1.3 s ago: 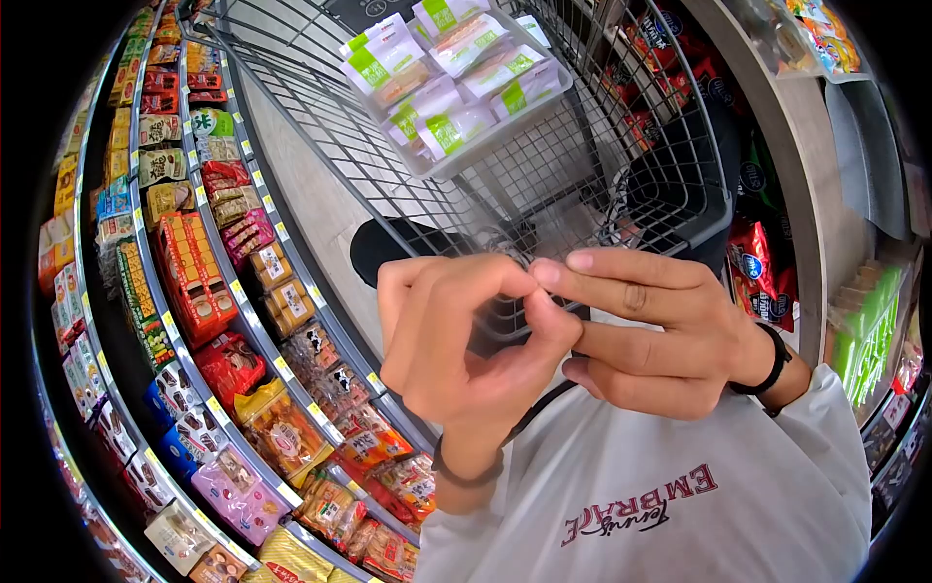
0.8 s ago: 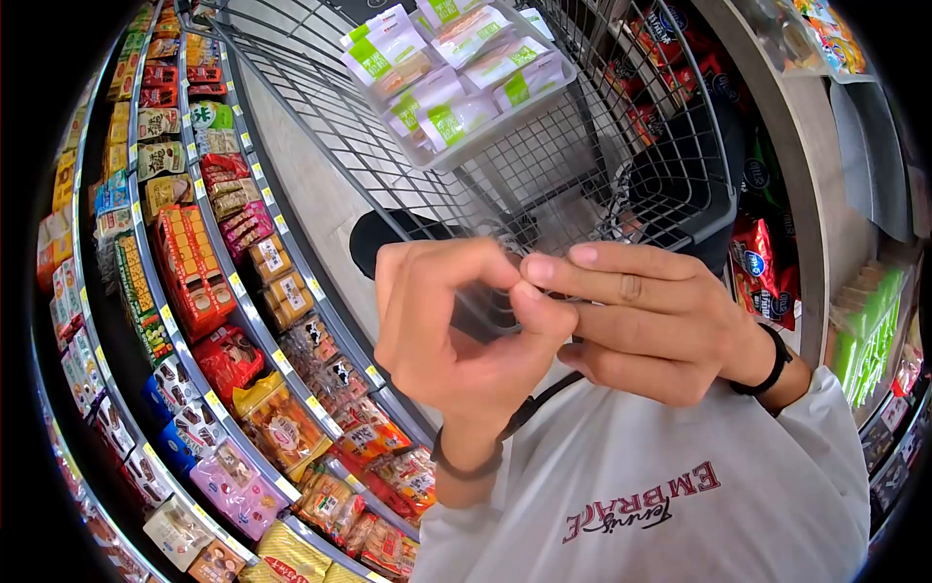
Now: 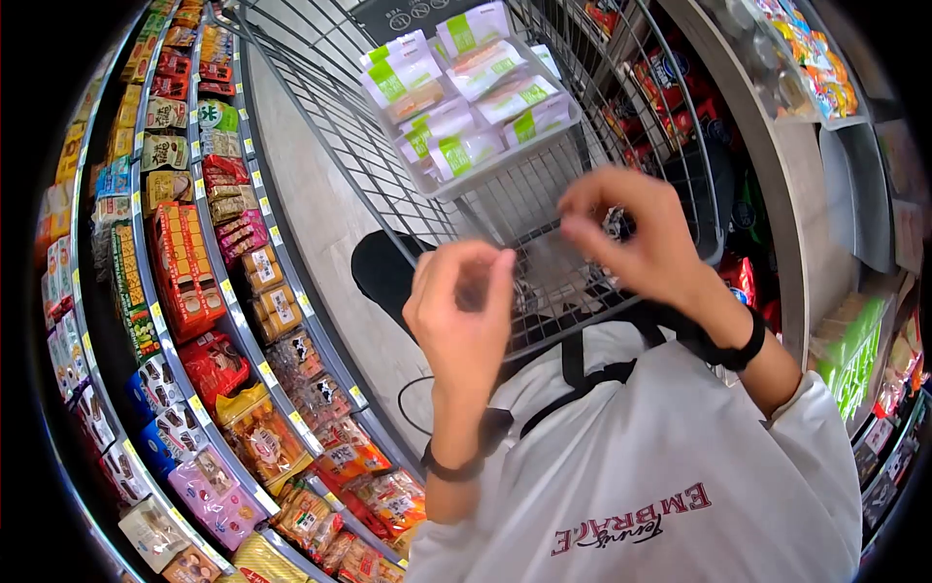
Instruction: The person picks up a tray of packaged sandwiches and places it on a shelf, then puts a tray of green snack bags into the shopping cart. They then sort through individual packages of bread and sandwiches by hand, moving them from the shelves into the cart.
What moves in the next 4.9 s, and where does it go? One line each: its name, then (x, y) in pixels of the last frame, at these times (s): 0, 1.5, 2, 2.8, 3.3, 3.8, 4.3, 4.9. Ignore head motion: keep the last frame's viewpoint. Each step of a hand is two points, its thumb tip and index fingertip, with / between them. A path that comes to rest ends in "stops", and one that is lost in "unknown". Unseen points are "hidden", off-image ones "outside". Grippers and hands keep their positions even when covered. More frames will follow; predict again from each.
clear tray of white and green sandwich packs: (469, 102) (557, 51) (912, 268) (891, 251) (867, 229) (902, 268) stops
clear plastic tray for green bread packs: (850, 350) (850, 350) (850, 350) (850, 350) (850, 350) (850, 350) (843, 382) (848, 388)
left hand: (501, 250)/(489, 254) (408, 235)/(372, 212) (418, 249)/(385, 209) (416, 242)/(384, 204) (422, 240)/(361, 218) unknown
right hand: (571, 232)/(581, 214) (620, 159)/(594, 110) (858, 421)/(846, 339) (867, 289)/(844, 253) (843, 252)/(821, 225) (872, 452)/(869, 449) (819, 460)/(828, 446) (825, 470)/(835, 456)

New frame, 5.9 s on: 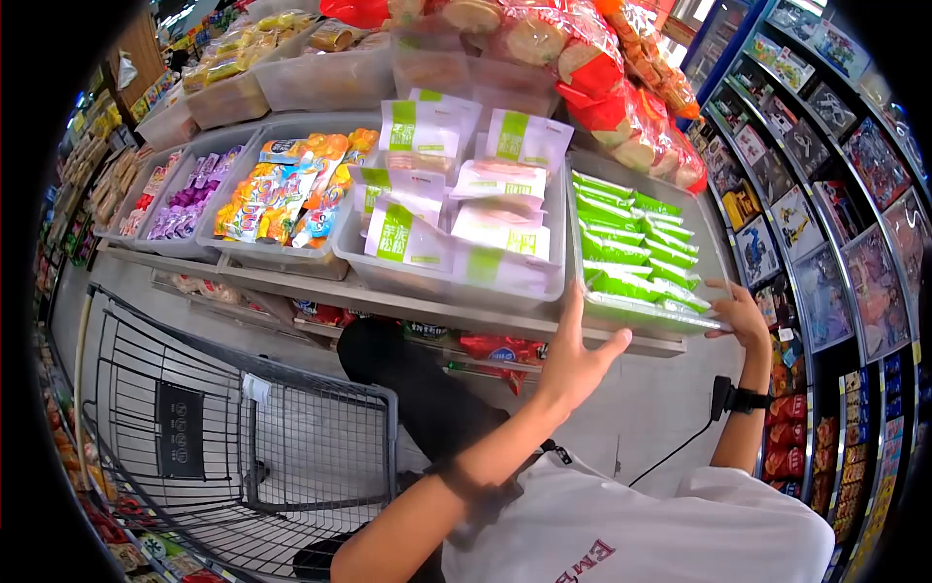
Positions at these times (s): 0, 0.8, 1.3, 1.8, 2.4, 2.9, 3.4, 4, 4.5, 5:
clear plastic tray for green bread packs: (641, 248) (673, 271) (695, 303) (277, 460) (276, 447) (284, 443) (280, 451) stops
left hand: (627, 331)/(575, 277) (671, 406)/(648, 310) outside/(604, 553) outside (420, 546)/(383, 531) (420, 557)/(405, 532) (279, 492)/(275, 480) (306, 496)/(264, 468) (308, 496)/(281, 478) (310, 489)/(280, 476)
right hand: (715, 302)/(708, 281) (758, 336)/(750, 315) (834, 341)/(832, 300) (355, 408)/(309, 358) (288, 422)/(278, 414) (303, 407)/(298, 397) (312, 457)/(290, 445) (303, 450)/(275, 438) (313, 459)/(284, 441) (309, 456)/(278, 444)

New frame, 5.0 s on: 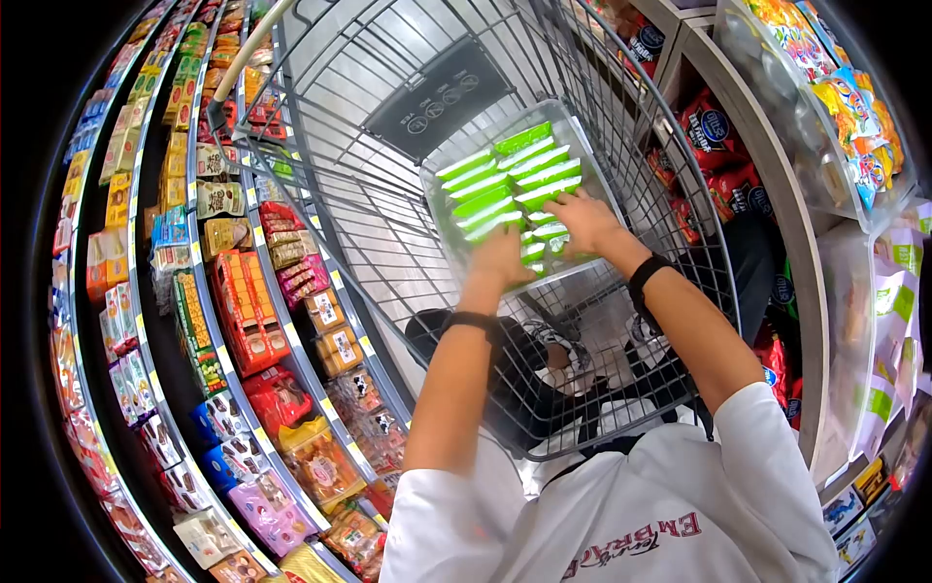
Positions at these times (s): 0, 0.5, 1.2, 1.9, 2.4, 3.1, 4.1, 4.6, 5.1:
bunch of green and orange bread packs: (504, 248) (493, 275) (537, 382) (534, 381) (534, 378) (535, 374) (509, 369) (528, 363) (526, 366)
bunch of green and orange bread packs: (556, 227) (591, 215) (655, 324) (647, 327) (648, 325) (645, 323) (703, 279) (670, 294) (662, 290)
left hand: (534, 274)/(512, 229) (489, 265)/(452, 226) (515, 413)/(507, 366) (520, 418)/(511, 370) unknown
right hand: (570, 248)/(549, 205) (598, 215)/(594, 156) (687, 335)/(659, 299) (674, 346)/(653, 314) (673, 344)/(653, 315) (669, 347)/(655, 314) (726, 323)/(707, 293) (701, 331)/(676, 310) (701, 329)/(678, 304)

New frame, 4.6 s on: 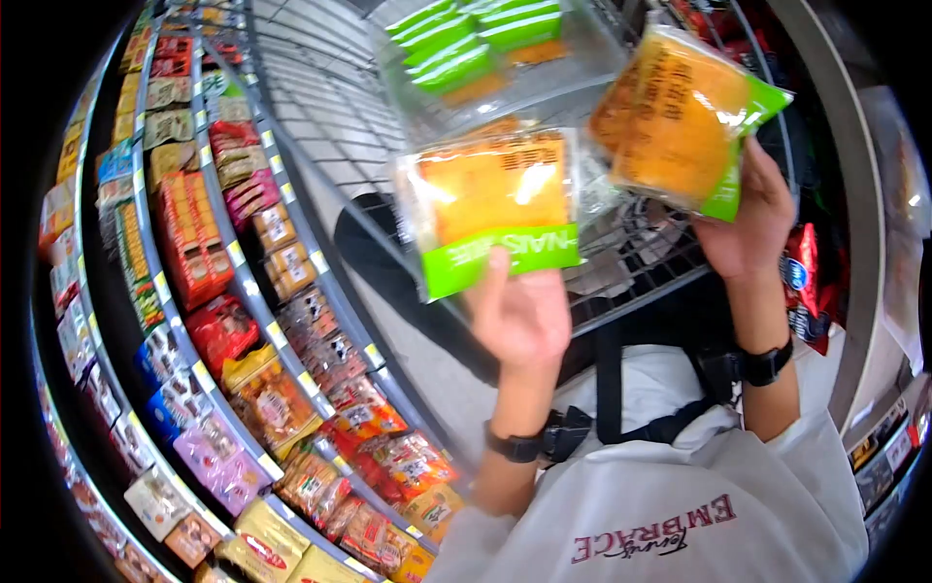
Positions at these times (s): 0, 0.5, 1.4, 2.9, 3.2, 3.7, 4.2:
bunch of green and orange bread packs: (492, 207) (487, 212) (471, 208) (540, 177) stops
bunch of green and orange bread packs: (687, 124) (671, 122) (653, 120) (607, 206) stops
left hand: (493, 253)/(457, 194) (481, 256)/(460, 193) (422, 272)/(438, 193) (487, 77)/(436, 27) (474, 92)/(445, 27) (490, 83)/(455, 28) (488, 90)/(458, 22)
right hand: (751, 138)/(710, 109) (751, 133)/(711, 101) (740, 123)/(701, 101) (530, 30)/outside (538, 47)/(507, 13) (531, 49)/(507, 13) (532, 46)/(517, 1)

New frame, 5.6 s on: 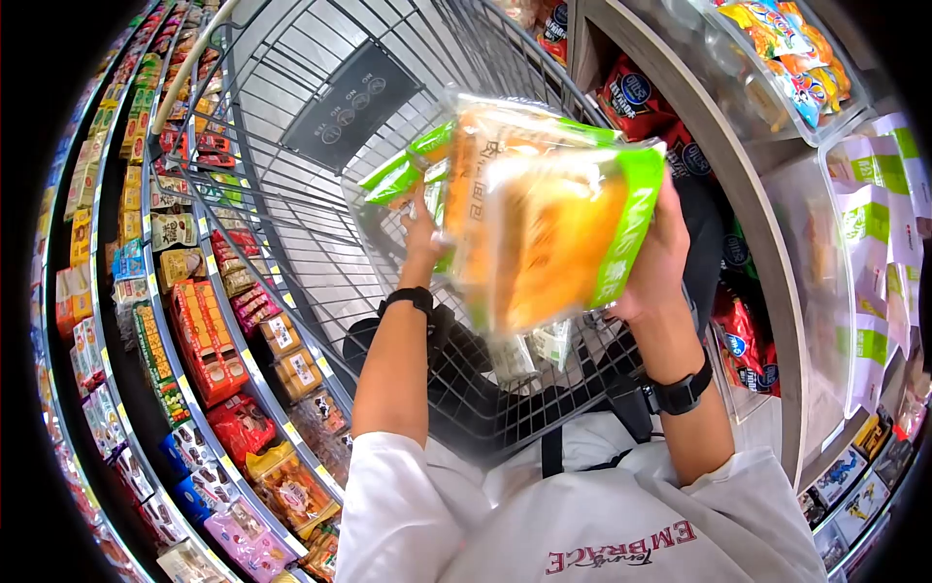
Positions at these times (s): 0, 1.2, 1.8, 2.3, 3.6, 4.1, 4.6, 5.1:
bunch of green and orange bread packs: (434, 211) (370, 284) (423, 324) (455, 323) (404, 285) (385, 300) (484, 326) (484, 326)
bunch of green and orange bread packs: (550, 219) (581, 199) (569, 308) stops
left hand: (461, 227)/(415, 182) (377, 306)/(330, 259) (413, 389)/(396, 319) (368, 416)/(416, 323) (357, 382)/(368, 316) (335, 392)/(354, 322) (420, 362)/(418, 308) (400, 199)/(386, 170)
right hand: (673, 157)/(583, 135) (669, 255)/(617, 189) (498, 398)/(493, 315) (489, 380)/(498, 338) (556, 316)/(544, 284) (540, 307)/(532, 283) (516, 236)/(509, 201) (473, 181)/(457, 157)

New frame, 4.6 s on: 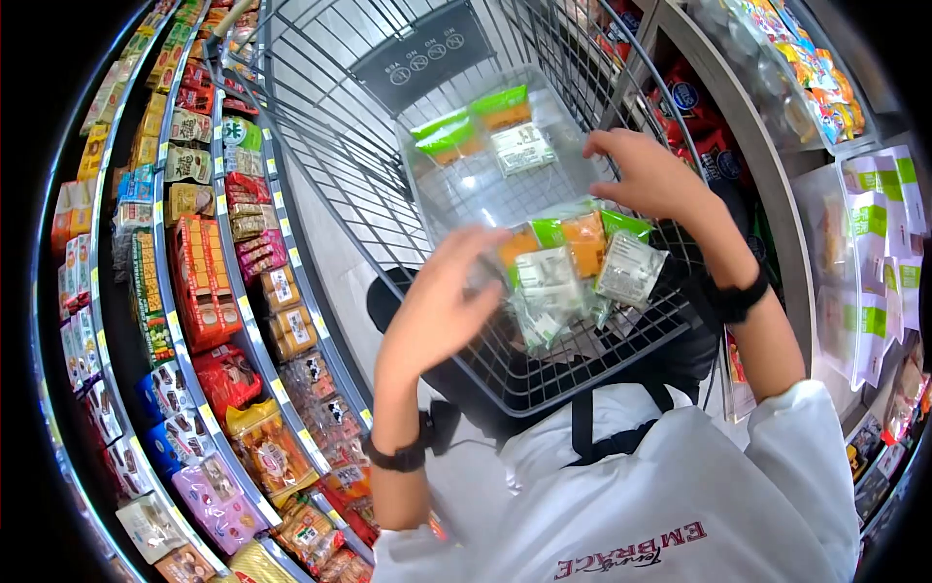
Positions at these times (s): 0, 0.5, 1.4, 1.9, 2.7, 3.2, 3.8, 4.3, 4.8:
pair of green and orange bread packs: (447, 138) (447, 138) (457, 140) (467, 179) (537, 317) (515, 277) (515, 279) (531, 278) (508, 301)
pair of green and orange bread packs: (510, 122) (510, 122) (496, 117) (520, 105) (643, 267) (667, 247) (663, 245) (645, 255) (577, 314)
left hand: (497, 282)/(505, 227) (458, 150)/(448, 121) (479, 146)/(444, 138) (458, 175)/(440, 140) (532, 323)/(514, 248) (486, 259)/(485, 225) (488, 279)/(481, 229) (510, 275)/(500, 232) (523, 266)/(520, 227)
right hand: (595, 184)/(592, 153) (526, 150)/(513, 125) (514, 126)/(488, 94) (511, 110)/(512, 101) (656, 254)/(633, 235) (718, 230)/(682, 210) (699, 232)/(679, 209) (680, 238)/(662, 210) (570, 301)/(535, 248)

